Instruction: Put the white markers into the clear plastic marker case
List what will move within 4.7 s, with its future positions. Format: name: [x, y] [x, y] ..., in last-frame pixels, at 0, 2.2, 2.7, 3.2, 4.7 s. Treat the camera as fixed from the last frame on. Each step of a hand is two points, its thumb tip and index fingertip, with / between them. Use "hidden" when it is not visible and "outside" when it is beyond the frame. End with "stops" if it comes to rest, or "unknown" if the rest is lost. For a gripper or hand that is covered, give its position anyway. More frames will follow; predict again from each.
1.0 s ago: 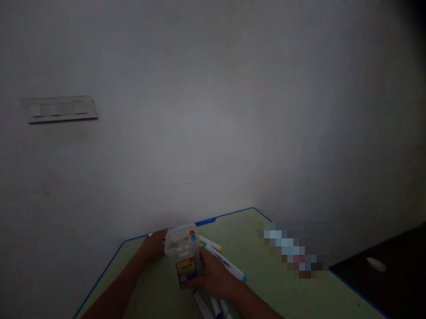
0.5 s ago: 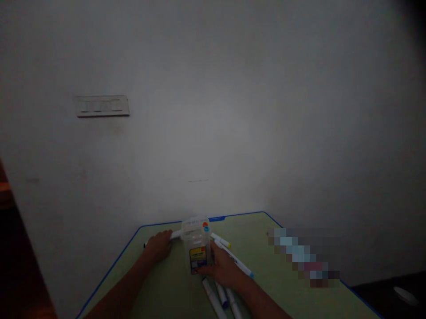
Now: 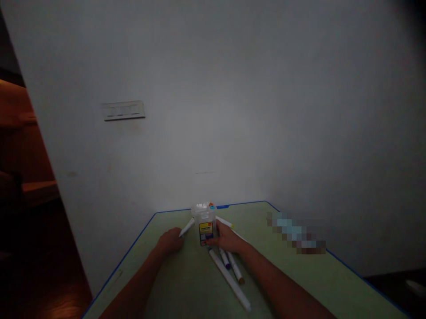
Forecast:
white marker with light green cap: [187, 228] [185, 186] [196, 196] [198, 212] hidden
left hand: [181, 239]/[181, 238] [194, 189]/[184, 185] [200, 203]/[197, 195] [200, 210]/[201, 212] [199, 211]/[201, 210]

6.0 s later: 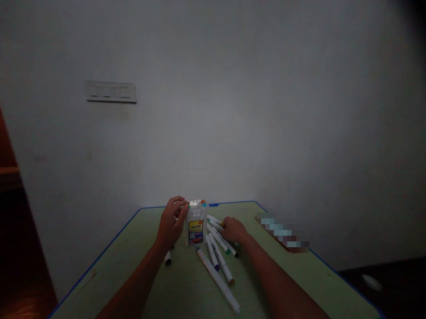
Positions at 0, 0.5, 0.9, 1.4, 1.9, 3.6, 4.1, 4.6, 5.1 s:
clear plastic marker case: [196, 224] [196, 224] [196, 224] [196, 224] [196, 224] [188, 228] [191, 227] [194, 226] [197, 225]
white marker with light blue cap: [216, 225] [216, 204] [217, 199] [215, 202] [226, 201] [195, 195] [196, 201] [197, 206] [198, 211]
right hand: [226, 231]/[224, 229] [219, 214]/[216, 211] [218, 209]/[217, 209] [217, 212]/[215, 209] [222, 204]/[223, 203] [197, 197]/[195, 193] [193, 208]/[194, 202] [193, 206]/[193, 206] [217, 205]/[213, 209]

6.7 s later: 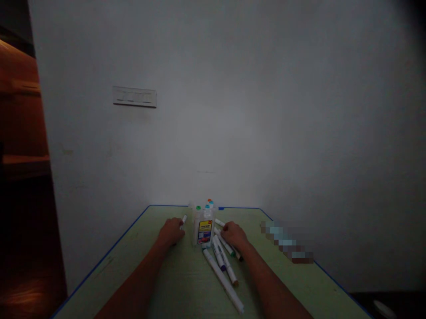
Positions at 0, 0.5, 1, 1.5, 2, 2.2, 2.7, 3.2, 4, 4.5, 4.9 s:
white marker with black cap: [234, 249] [234, 247] [234, 224] [240, 226] [235, 223] [237, 221] [234, 219] [240, 223] [233, 218] [228, 215] [229, 215]
left hand: [180, 232]/[183, 226] [181, 230]/[183, 224] [185, 227]/[184, 222] [185, 226]/[185, 222] [185, 226]/[184, 222] [185, 226]/[184, 223] [185, 226]/[185, 223] [184, 209]/[190, 211] [206, 227]/[203, 217] [202, 225]/[199, 215] [201, 225]/[198, 214]
right hand: [225, 233]/[225, 232] [228, 236]/[228, 231] [238, 214]/[233, 217] [238, 214]/[238, 221] [236, 221]/[236, 219] [237, 217]/[236, 220] [235, 221]/[237, 221] [244, 212]/[242, 217] unknown

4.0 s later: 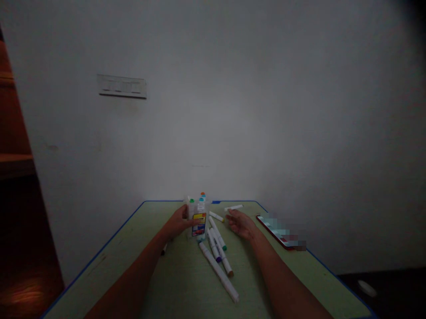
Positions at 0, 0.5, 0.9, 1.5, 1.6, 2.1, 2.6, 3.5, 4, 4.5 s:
white marker with yellow cap: [217, 216] [217, 216] [213, 214] [236, 217] [233, 218] [240, 208] [229, 222] [229, 219] [228, 220] [235, 211]

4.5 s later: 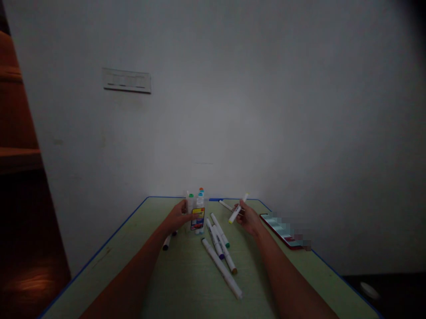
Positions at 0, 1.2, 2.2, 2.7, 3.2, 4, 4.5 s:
white marker with yellow cap: [238, 208] [223, 219] [232, 214] [231, 211] [232, 212] [233, 213] [245, 204]
left hand: [199, 216]/[196, 205] [198, 215]/[196, 205] [199, 216]/[197, 205] [198, 216]/[198, 205] [198, 216]/[198, 206] [195, 217]/[198, 206] [179, 204]/[179, 198]
right hand: [239, 201]/[237, 207] [236, 209]/[235, 209] [228, 210]/[228, 210] [237, 200]/[234, 203] unknown

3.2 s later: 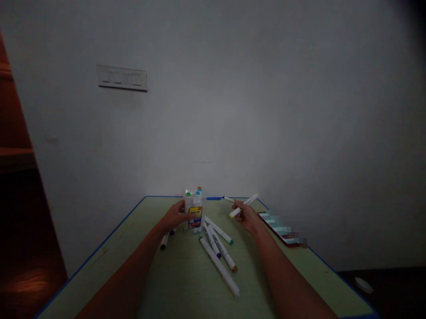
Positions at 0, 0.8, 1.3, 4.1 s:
white marker with yellow cap: [229, 211] [231, 212] [242, 202] [240, 212]
left hand: [196, 215]/[195, 205] [192, 216]/[195, 205] [176, 203]/[176, 198] outside

